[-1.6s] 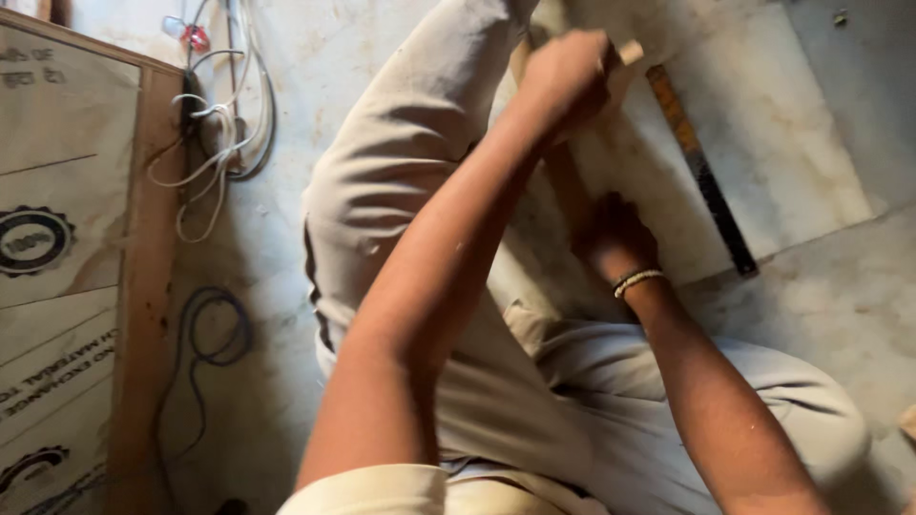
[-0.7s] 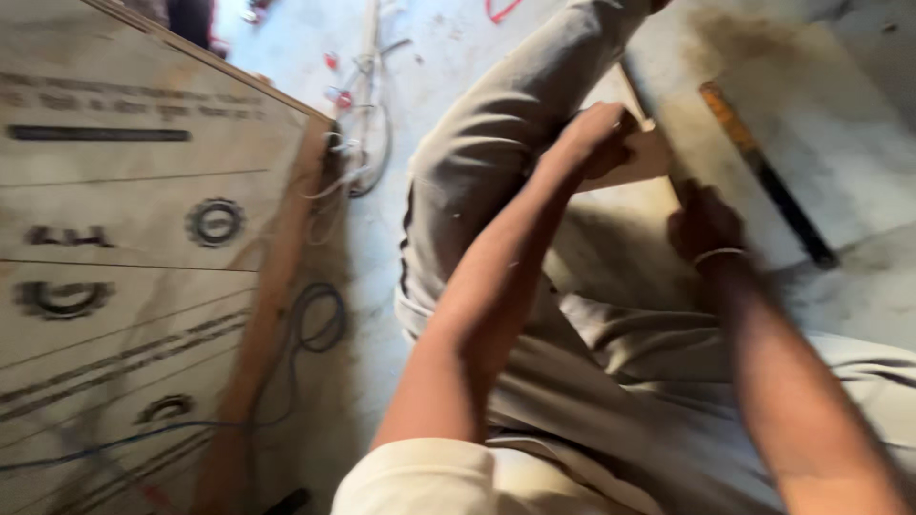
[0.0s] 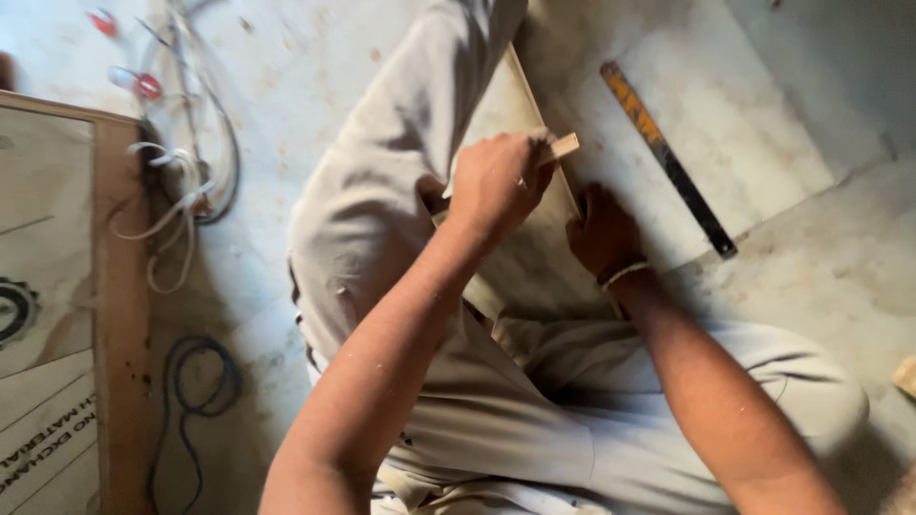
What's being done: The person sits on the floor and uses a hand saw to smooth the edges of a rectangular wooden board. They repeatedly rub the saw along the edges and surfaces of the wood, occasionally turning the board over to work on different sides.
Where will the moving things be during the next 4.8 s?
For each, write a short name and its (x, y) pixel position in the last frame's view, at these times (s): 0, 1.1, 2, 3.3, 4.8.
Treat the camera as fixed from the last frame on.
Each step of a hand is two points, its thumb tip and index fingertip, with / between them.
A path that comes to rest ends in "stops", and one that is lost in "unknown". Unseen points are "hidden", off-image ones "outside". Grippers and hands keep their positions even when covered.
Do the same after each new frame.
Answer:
rectangular wooden board: (544, 154) (546, 168) (526, 168) (566, 152) (567, 164)
orange and black saw blade: (667, 159) (596, 183) (574, 170) (712, 210) (630, 173)
long thin wooden strip: (561, 172) (569, 182) (537, 184) (565, 186) (581, 184)
left hand: (551, 159)/(543, 158) (542, 180)/(545, 169) (523, 177)/(525, 164) (557, 165)/(554, 156) (560, 178)/(558, 154)
right hand: (574, 217)/(583, 201) (593, 214)/(599, 215) (577, 197)/(576, 195) (569, 228)/(583, 204) (610, 203)/(613, 196)

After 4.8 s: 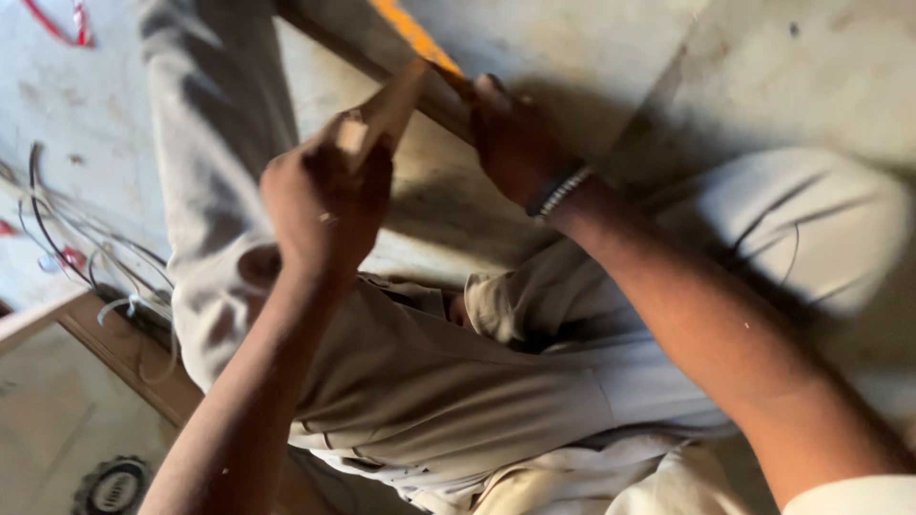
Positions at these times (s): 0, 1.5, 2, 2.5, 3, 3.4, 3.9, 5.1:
rectangular wooden board: (381, 122) (346, 68) (344, 60) (351, 56) (344, 48) (336, 42) (346, 38) (368, 30)
orange and black saw blade: (455, 79) (461, 46) (435, 14) (473, 42) (423, 21) (450, 6) (448, 23) (430, 10)
long thin wooden strip: (437, 112) (457, 139) (441, 139) (456, 137) (435, 146) (459, 126) (447, 133) (454, 116)
left hand: (382, 143)/(365, 117) (343, 88)/(343, 88) (336, 83)/(339, 85) (338, 83)/(343, 87) (338, 81)/(342, 81) (332, 78)/(335, 80) (337, 75)/(345, 77) (369, 54)/(360, 61)
right hand: (478, 109)/(476, 100) (490, 67)/(492, 59) (467, 46)/(468, 39) (482, 46)/(482, 37) (448, 36)/(439, 17) (475, 29)/(486, 23) (463, 24)/outside (461, 39)/(439, 8)

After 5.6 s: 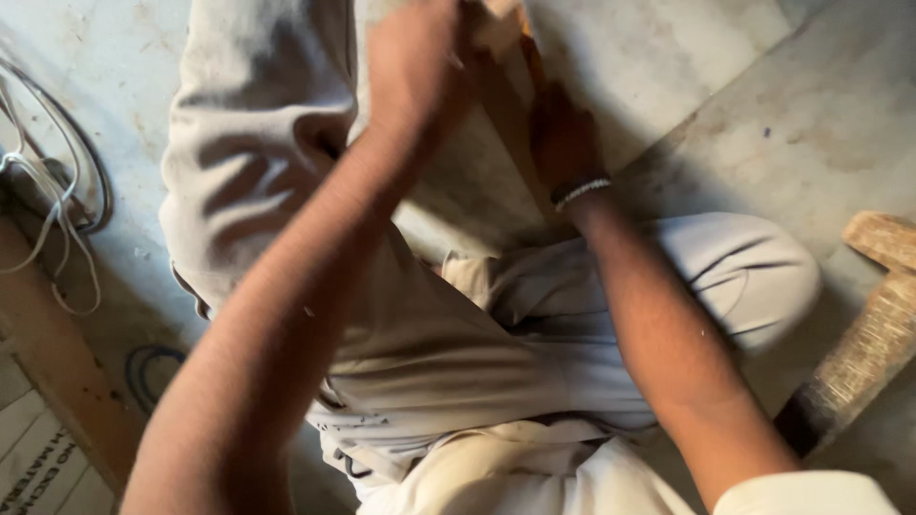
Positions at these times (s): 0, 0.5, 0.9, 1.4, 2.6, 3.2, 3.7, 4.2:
rectangular wooden board: (487, 26) (500, 265) outside outside outside (551, 166) outside outside
orange and black saw blade: (537, 74) (758, 268) outside outside hidden outside hidden (743, 91)
long thin wooden strip: (505, 117) (485, 147) (426, 232) stops
left hand: (465, 43)/(459, 24) (471, 202)/(466, 174) outside outside unknown
right hand: (540, 102)/(542, 76) (719, 285)/(711, 250) outside outside unknown

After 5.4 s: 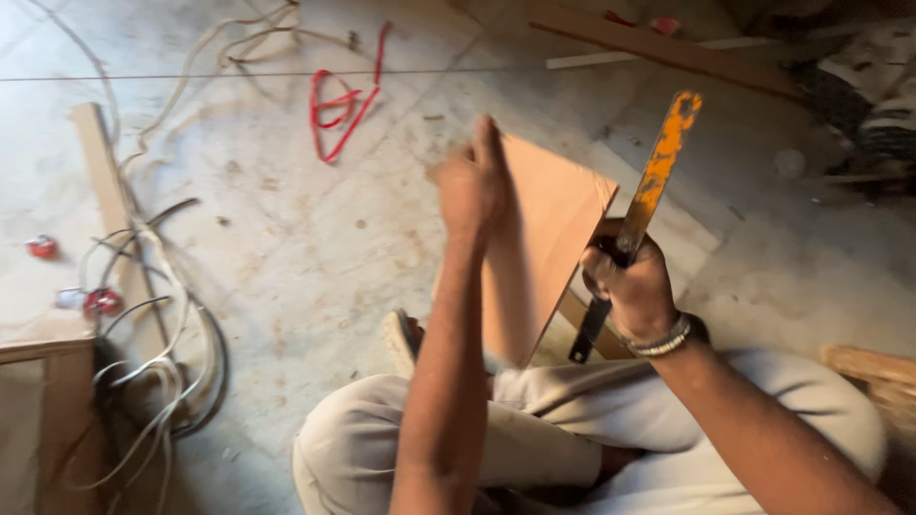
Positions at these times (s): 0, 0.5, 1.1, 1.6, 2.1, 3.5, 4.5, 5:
rectangular wooden board: (537, 243) (533, 265) (505, 245) (517, 223) (440, 249) (482, 243) (409, 247) (405, 240)
orange and black saw blade: (635, 226) (594, 204) (581, 204) (590, 214) (519, 258) (614, 244) (553, 291) (537, 255)
left hand: (485, 123)/(494, 154) (526, 187)/(515, 213) (534, 269)/(496, 241) (494, 291)/(487, 248) (472, 222)/(446, 179) (509, 217)/(481, 190) (440, 213)/(419, 185) unknown
right hand: (587, 253)/(587, 244) (555, 241)/(558, 199) (543, 205)/(549, 183) (564, 189)/(571, 174) (494, 239)/(493, 243) (582, 225)/(570, 209) (535, 276)/(527, 274) (531, 274)/(524, 247)

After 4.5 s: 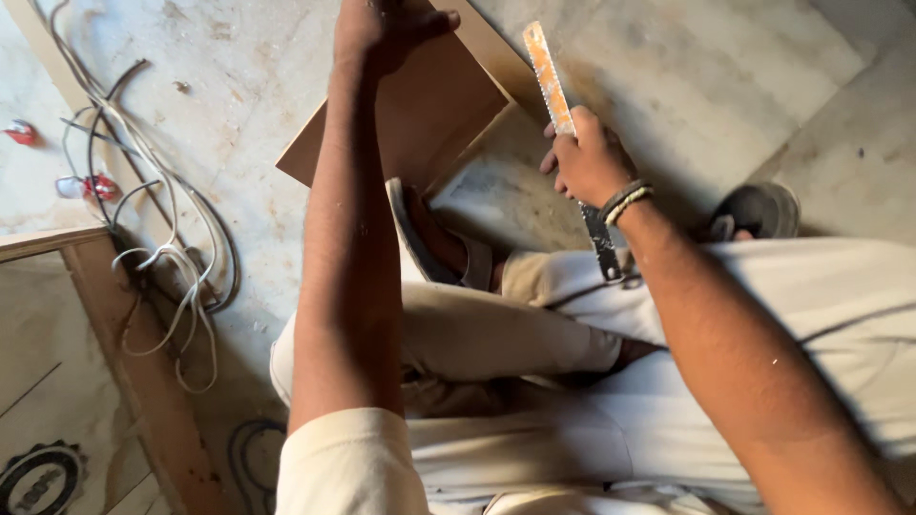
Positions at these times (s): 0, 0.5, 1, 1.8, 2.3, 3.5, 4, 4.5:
rectangular wooden board: (408, 103) (408, 94) (409, 86) (391, 78) (415, 63) (381, 119) (423, 106) (414, 98)
orange and black saw blade: (572, 157) (558, 106) (563, 78) (539, 97) (548, 119) outside hidden hidden
long thin wooden strip: (512, 72) (512, 72) (512, 72) (521, 97) (531, 120) outside hidden hidden
right hand: (562, 135)/(555, 132) (561, 131)/(557, 93) (570, 126)/(565, 83) (536, 133)/(565, 97) (544, 131)/(574, 107) unknown

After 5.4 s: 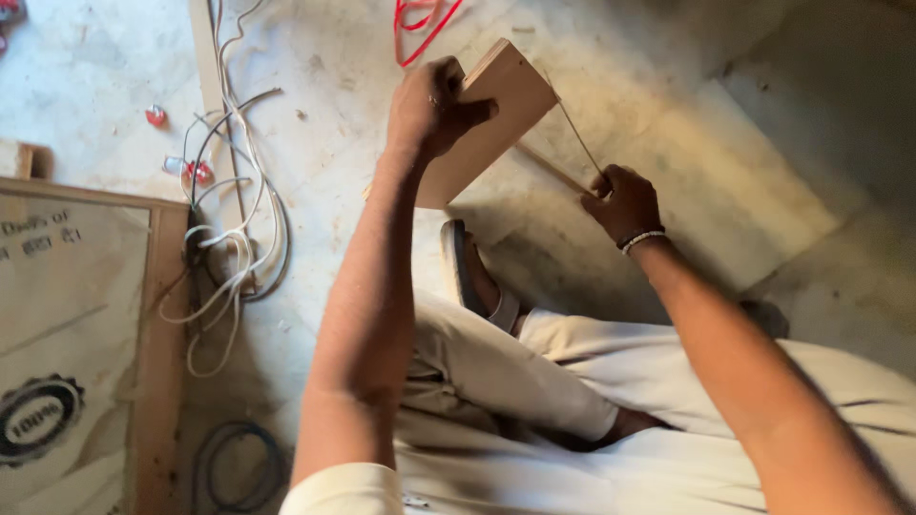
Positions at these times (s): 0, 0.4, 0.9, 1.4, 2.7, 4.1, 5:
rectangular wooden board: (472, 132) (483, 139) (494, 149) (463, 134) (480, 136) (484, 144) (482, 148)
orange and black saw blade: (587, 150) (590, 158) (584, 157) (578, 179) (562, 165) (543, 120) (597, 144)
long thin wooden strip: (551, 169) (561, 170) (564, 169) (550, 161) (541, 162) (529, 153) (542, 177)
left hand: (489, 111)/(446, 102) (499, 113)/(460, 110) (502, 133)/(480, 123) (473, 108)/(444, 106) (486, 120)/(466, 117) (499, 132)/(476, 128) (490, 135)/(468, 133)
right hand: (586, 196)/(601, 192) (591, 196)/(600, 195) (584, 194)/(600, 194) (585, 197)/(601, 199) (564, 196)/(584, 195) (544, 149)/(550, 140) (560, 218)/(575, 198)

